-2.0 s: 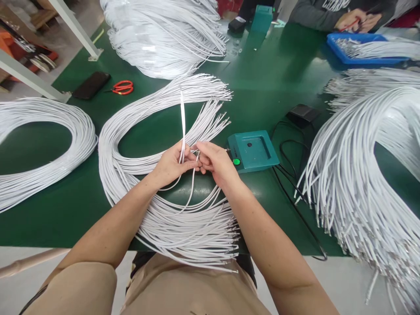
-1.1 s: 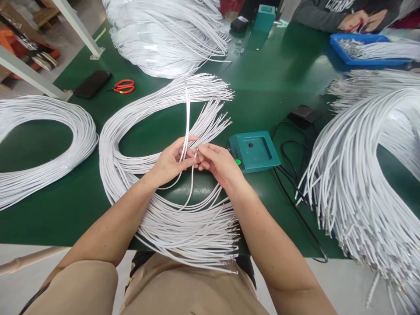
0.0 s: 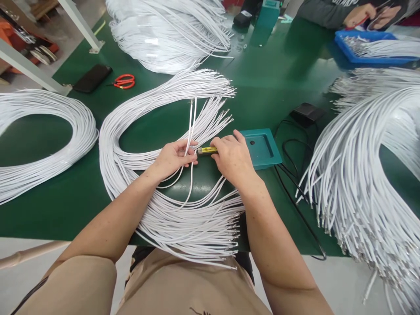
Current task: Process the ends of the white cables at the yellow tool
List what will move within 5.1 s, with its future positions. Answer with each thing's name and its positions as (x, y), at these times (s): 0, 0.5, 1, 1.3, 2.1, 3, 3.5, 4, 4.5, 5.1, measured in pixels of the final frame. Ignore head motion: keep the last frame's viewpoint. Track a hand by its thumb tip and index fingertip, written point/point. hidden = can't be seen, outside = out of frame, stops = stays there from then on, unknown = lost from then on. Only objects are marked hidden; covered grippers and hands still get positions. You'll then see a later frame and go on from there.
white cable: (180, 176) (180, 176) (179, 178) (179, 176) (183, 182) (197, 188) (197, 184) stops
white cable: (173, 177) (175, 182) (175, 182) (173, 175) (177, 185) (178, 180) stops
left hand: (200, 157)/(198, 145) (201, 158)/(199, 145) (200, 159)/(200, 147) (198, 157)/(196, 145) (200, 159)/(198, 166) (200, 156)/(194, 140) (201, 153)/(186, 146) (200, 154)/(188, 148) (198, 152)/(196, 135) (199, 152)/(201, 142)
right hand: (218, 150)/(212, 148) (220, 147)/(214, 151) (228, 137)/(228, 131) (226, 134)/(225, 128) (201, 143)/(201, 151) (194, 148)/(197, 151) (203, 137)/(200, 147) (204, 136)/(206, 153) (200, 140)/(199, 146) (200, 146)/(198, 150)

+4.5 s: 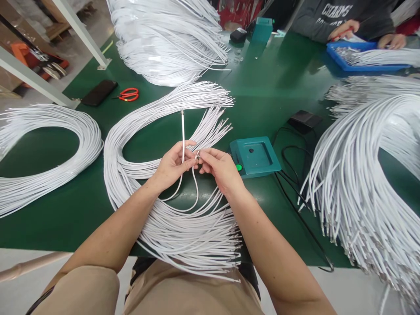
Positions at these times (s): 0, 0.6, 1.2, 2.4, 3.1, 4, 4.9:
white cable: (197, 192) (197, 193) (197, 194) (200, 193) (189, 208) hidden hidden
white cable: (178, 187) (178, 188) (180, 187) (182, 188) (176, 194) (200, 189) (197, 192)
left hand: (197, 161)/(196, 144) (199, 161)/(201, 151) (198, 162)/(199, 151) (202, 167)/(199, 156) (197, 160)/(191, 149) (202, 169)/(207, 157) (201, 160)/(198, 161)
right hand: (200, 150)/(198, 155) (200, 155)/(198, 159) (200, 156)/(198, 163) (220, 152)/(218, 150) (177, 189)/(184, 189) (203, 149)/(205, 154) (200, 151)/(205, 160)

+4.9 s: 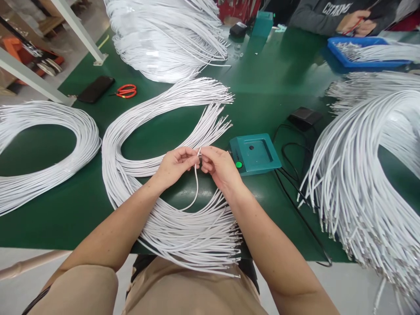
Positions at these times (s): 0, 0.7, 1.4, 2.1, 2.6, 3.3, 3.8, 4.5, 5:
left hand: (201, 157)/(198, 159) (200, 156)/(197, 158) (199, 156)/(196, 153) (200, 159)/(199, 148) (201, 161)/(199, 152) (199, 161)/(197, 151) (197, 163)/(196, 147) (195, 215)/(199, 186) (160, 232)/(163, 222)
right hand: (200, 149)/(205, 158) (200, 150)/(200, 155) (199, 152)/(199, 156) (219, 155)/(214, 157) (221, 153)/(215, 157) (232, 142)/(234, 133) (285, 143)/(270, 144) (282, 149)/(268, 152) (281, 150)/(268, 152)

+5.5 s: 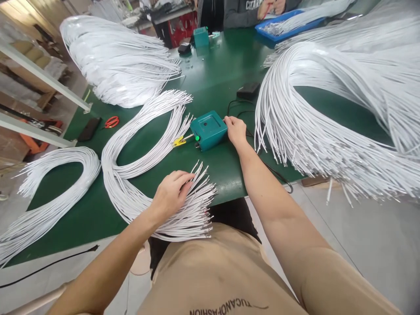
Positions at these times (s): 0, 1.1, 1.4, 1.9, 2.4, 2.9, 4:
bunch of white cables: (150, 159) (150, 159) (150, 159) (154, 156) (133, 144) (109, 121) (131, 146)
left hand: (191, 182)/(196, 177) (191, 190)/(194, 181) (160, 156)/(152, 144) (163, 159)/(160, 152) (148, 134)/(142, 143) (109, 80)/(120, 75) (136, 120)/(139, 117)
right hand: (226, 116)/(222, 122) (226, 116)/(221, 123) (226, 116)/(221, 123) (227, 116)/(222, 123) (228, 115)/(223, 122) (227, 115)/(223, 122) (145, 227)/(128, 210)

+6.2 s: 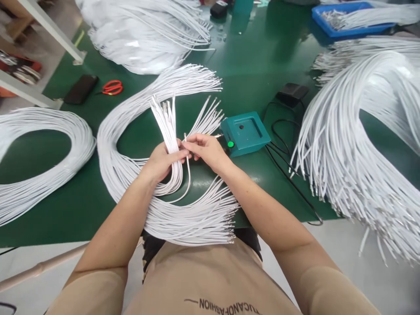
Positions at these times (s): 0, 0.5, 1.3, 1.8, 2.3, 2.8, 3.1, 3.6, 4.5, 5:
yellow clip tool: (203, 140) (203, 140) (203, 140) (200, 139) (195, 139) (201, 140) (200, 140) (203, 138) (203, 138) hidden
bunch of white cables: (175, 159) (174, 154) (177, 156) (174, 155) (177, 153) (180, 153) (182, 151) (182, 152) (181, 153) (174, 151)
left hand: (191, 153)/(183, 149) (190, 149)/(183, 146) (194, 154)/(186, 149) (189, 149)/(184, 138) (191, 150)/(190, 139) (195, 148)/(191, 139) (196, 148)/(191, 140) (197, 149)/(192, 141) (192, 149)/(192, 144) (187, 143)/(182, 138)
right hand: (181, 144)/(184, 146) (184, 138)/(187, 143) (188, 134)/(192, 149) (188, 136)/(189, 143) (198, 139)/(196, 138) (210, 139)/(208, 140) (210, 137)/(208, 139) (221, 126)/(222, 114) (201, 132)/(208, 155) (187, 149)/(194, 153)

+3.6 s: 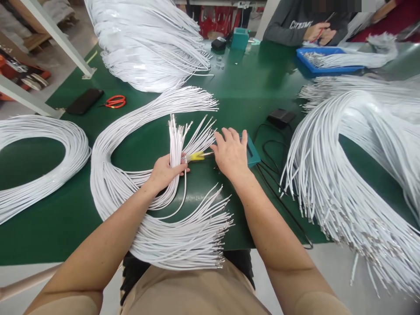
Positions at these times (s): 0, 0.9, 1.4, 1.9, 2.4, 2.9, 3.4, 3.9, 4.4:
left hand: (190, 164)/(186, 157) (184, 165)/(185, 160) (179, 159)/(176, 154) (187, 168)/(179, 159) (189, 167)/(180, 160) (186, 166)/(178, 159) (185, 166)/(179, 157) (185, 166)/(186, 155) (187, 164)/(186, 154)
right hand: (214, 144)/(215, 133) (192, 151)/(198, 173) (180, 165)/(186, 169) (181, 159)/(183, 160) (186, 155)/(182, 156) (186, 153)/(187, 161) (188, 156)/(188, 160) (186, 161)/(187, 164) (203, 156)/(201, 155)

